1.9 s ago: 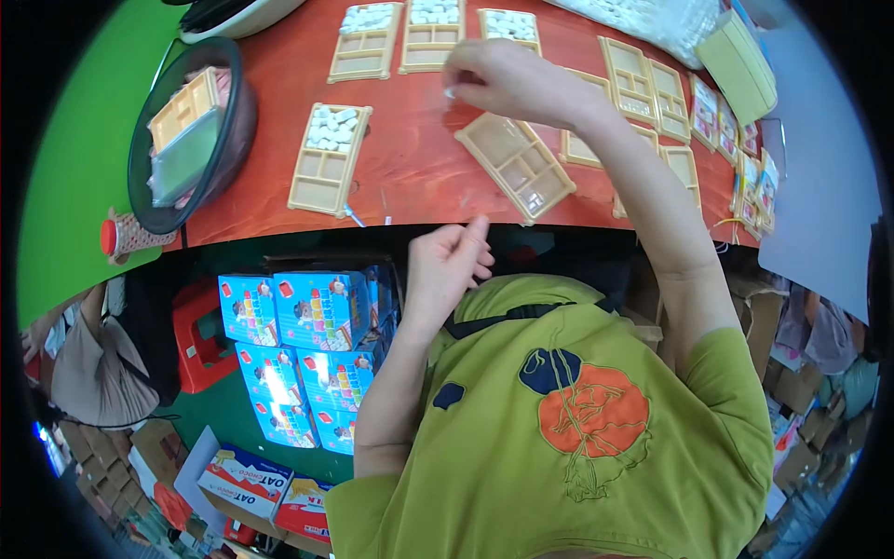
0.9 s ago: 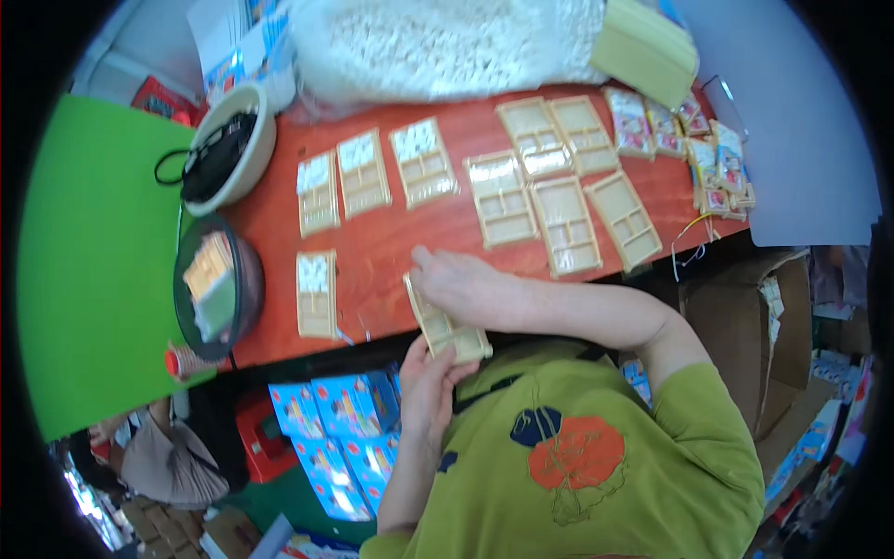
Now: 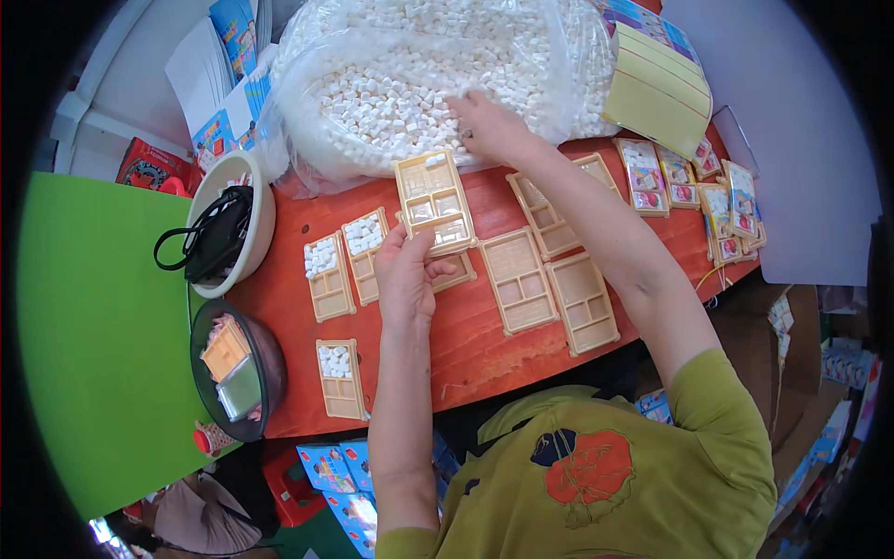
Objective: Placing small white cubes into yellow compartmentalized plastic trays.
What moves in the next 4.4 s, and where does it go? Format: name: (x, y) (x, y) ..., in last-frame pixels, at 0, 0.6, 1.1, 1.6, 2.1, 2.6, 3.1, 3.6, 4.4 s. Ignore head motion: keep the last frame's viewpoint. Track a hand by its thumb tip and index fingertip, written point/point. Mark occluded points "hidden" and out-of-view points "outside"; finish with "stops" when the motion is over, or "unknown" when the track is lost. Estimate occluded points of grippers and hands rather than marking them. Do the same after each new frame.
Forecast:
yellow compartment tray: (434, 203) (453, 177) (475, 166) (466, 170) (461, 182) (481, 177) (479, 190) (496, 228) (487, 299)
handful of small white cubes: hidden (456, 113) (465, 135) (460, 143) (455, 154) (466, 164) (476, 172) (486, 182) (485, 271)
left hand: (427, 226)/(427, 215) (449, 194)/(450, 182) (469, 183)/(468, 170) (462, 191)/(459, 178) (454, 201)/(452, 189) (476, 191)/(473, 178) (473, 202)/(473, 188) (482, 241)/(482, 225) (477, 322)/(473, 299)
right hand: (465, 130)/(454, 112) (460, 128)/(454, 119) (471, 128)/(455, 118) (479, 115)/(481, 114) (477, 123)/(473, 117) (472, 145)/(461, 136) (482, 179)/(472, 172) (491, 234)/(486, 224) (473, 264)/(471, 252)

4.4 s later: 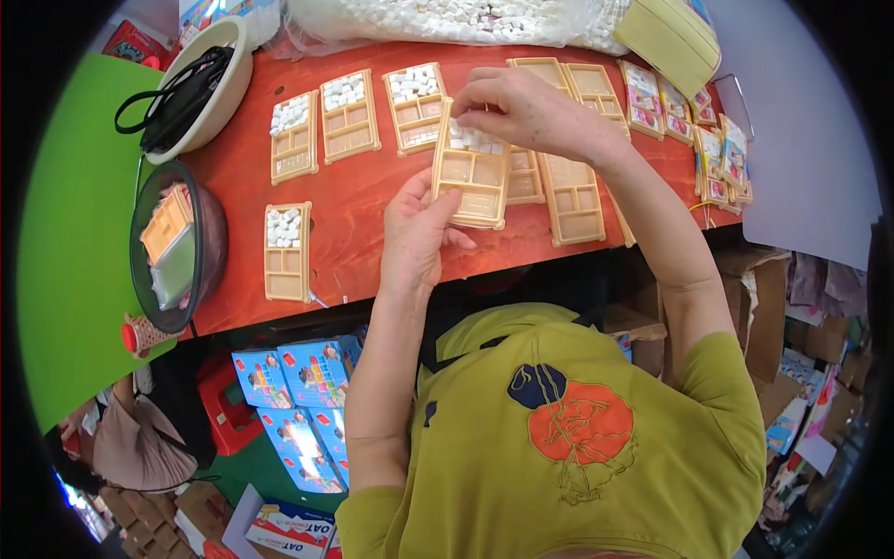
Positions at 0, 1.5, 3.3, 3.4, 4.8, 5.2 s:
yellow compartment tray: (472, 165) (361, 260) (339, 245) stops
yellow compartment tray: (521, 168) (521, 168) (493, 170) (491, 161) (473, 20) (471, 26)
clear plastic bag of white cubes: (454, 21) (454, 21) (454, 21) (454, 21) outside outside
handful of small white cubes: (474, 137) (339, 230) (340, 216) stops
left hand: (457, 187)/(454, 167) (352, 298)/(334, 296) (465, 201)/(452, 204) (461, 201)/(456, 207) (465, 35)/(452, 16) (462, 37)/(441, 21)
right hand: (466, 117)/(464, 108) (354, 253)/(345, 234) (481, 30)/(482, 18) (481, 32)/(479, 25) outside outside

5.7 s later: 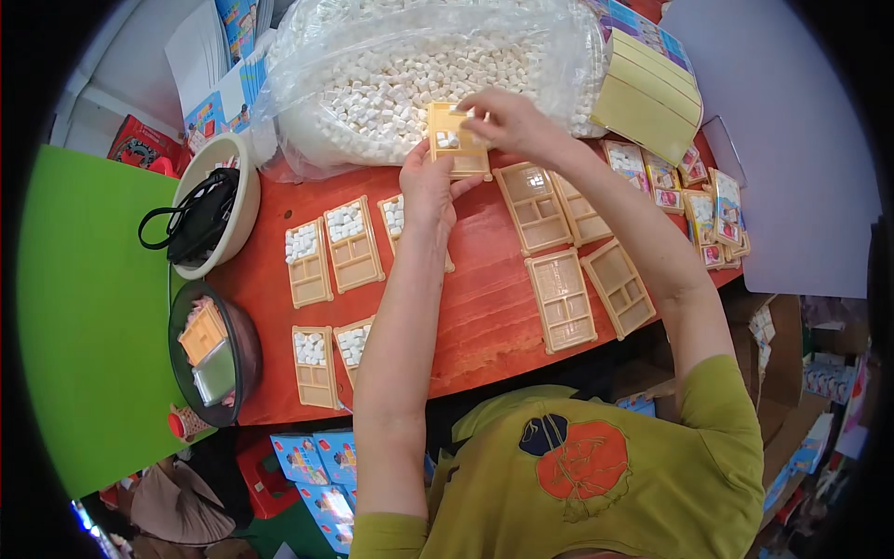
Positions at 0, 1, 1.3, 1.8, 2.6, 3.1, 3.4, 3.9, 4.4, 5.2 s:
yellow compartment tray: (458, 141) (437, 138) (426, 135) (438, 66) (453, 147) (471, 144) (463, 147) (449, 161) (467, 154) (482, 162)
handful of small white cubes: hidden hidden hidden hidden (459, 91) (463, 120) (458, 126) (446, 139) (462, 131) (472, 140)
left hand: (452, 156)/(440, 137) (408, 143)/(383, 118) (410, 152)/(384, 130) (427, 123)/(421, 82) (446, 166)/(439, 145) (465, 164)/(455, 143) (456, 168)/(448, 150) (442, 175)/(432, 162) (463, 173)/(454, 156) (475, 175)/(466, 159)
right hand: (467, 121)/(462, 110) (483, 106)/(479, 81) (472, 118)/(461, 92) (468, 110)/(463, 95) (454, 108)/(450, 95) (470, 105)/(448, 94) (491, 92)/(478, 83) (468, 109)/(466, 100) (475, 90)/(467, 80) (463, 127)/(463, 119)

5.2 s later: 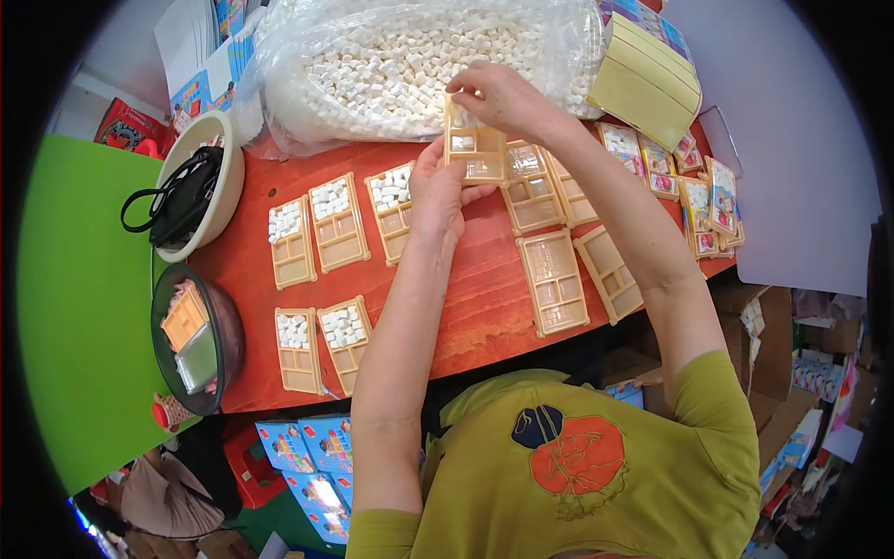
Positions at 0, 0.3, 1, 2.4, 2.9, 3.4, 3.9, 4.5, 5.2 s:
yellow compartment tray: (475, 138) (469, 136) (476, 220) (390, 328) (389, 318) stops
yellow compartment tray: (531, 187) (531, 187) (531, 187) (531, 187) (531, 187) (531, 187) (498, 174) (480, 170) (491, 167)
handful of small white cubes: (465, 115) (459, 111) (471, 194) hidden (376, 301) stops
left hand: (467, 152)/(457, 136) (462, 155)/(455, 133) (465, 244)/(455, 213) (379, 331)/(343, 313) (411, 315)/(372, 287) (423, 302)/(392, 274) (471, 181)/(453, 180) (464, 175)/(462, 177) (476, 171)/(475, 166)
right hand: (456, 103)/(456, 95) (464, 143)/(470, 135) (484, 168)/(489, 165) (376, 325)/(356, 282) (423, 286)/(404, 249) (535, 195)/(534, 186) (512, 167)/(509, 163) (455, 107)/(447, 89) (456, 98)/(444, 87)

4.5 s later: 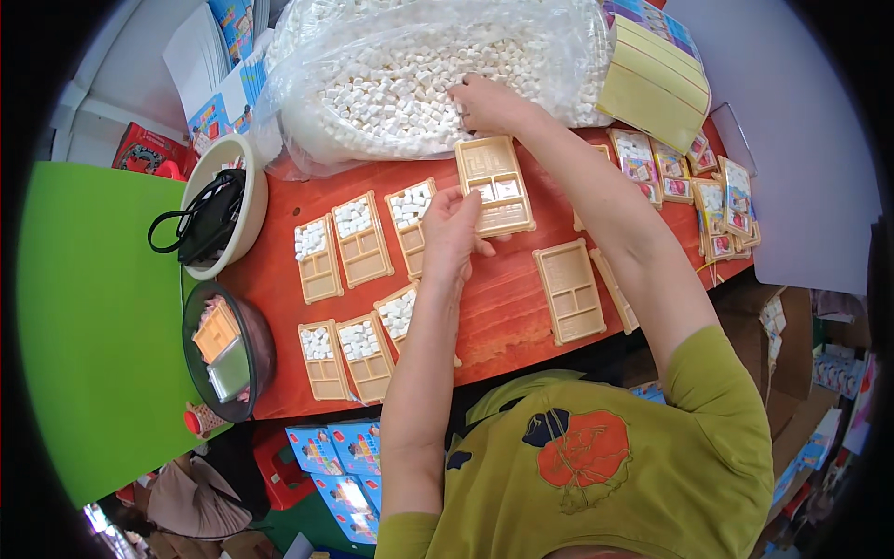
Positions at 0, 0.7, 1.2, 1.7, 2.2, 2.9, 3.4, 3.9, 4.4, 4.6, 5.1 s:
yellow compartment tray: (494, 184) (505, 181) (492, 146) (490, 140) (435, 110) (494, 207) (491, 209) (500, 217) stops
handful of small white cubes: hidden (460, 99) (476, 116) (486, 119) (429, 83) (488, 185) (481, 186) (497, 194) stops
left hand: (479, 190)/(479, 190) (491, 185)/(490, 179) (478, 141)/(480, 140) (479, 146)/(474, 137) (418, 111)/(414, 103) (481, 206)/(478, 197) (487, 209)/(462, 199) (526, 203)/(494, 175) (496, 211)/(488, 183) (487, 233)/(486, 214) (481, 195)/(477, 170)
right hand: (469, 119)/(459, 101) (469, 110)/(456, 100) (478, 125)/(461, 113) (506, 77)/(488, 77) (481, 109)/(472, 100) (482, 158)/(475, 149) (492, 171)/(482, 163) (512, 158)/(501, 157) (503, 167)/(496, 159) (499, 194)/(499, 186) (503, 166)/(503, 159)

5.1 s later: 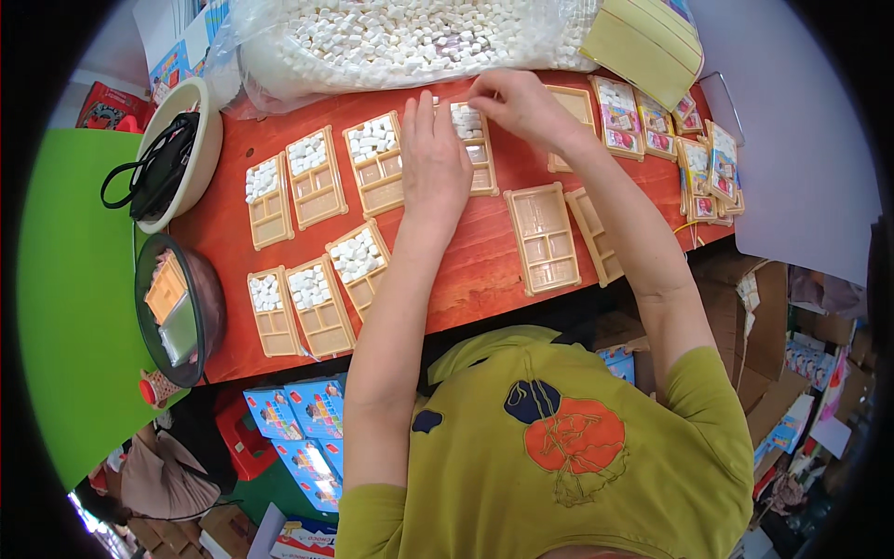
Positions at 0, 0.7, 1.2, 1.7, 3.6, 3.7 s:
yellow compartment tray: (571, 123) (571, 123) (571, 123) (565, 116) (457, 75) (454, 75)
left hand: (447, 130)/(444, 104) (466, 155)/(462, 131) (538, 140)/(527, 137) (526, 125)/(515, 128) (446, 95)/(450, 92) (444, 95)/(448, 92)
right hand: (472, 101)/(473, 96) (427, 100)/(420, 98) (552, 83)/(549, 79) (560, 80)/(560, 80) (450, 39)/(428, 36) (450, 37)/(428, 34)

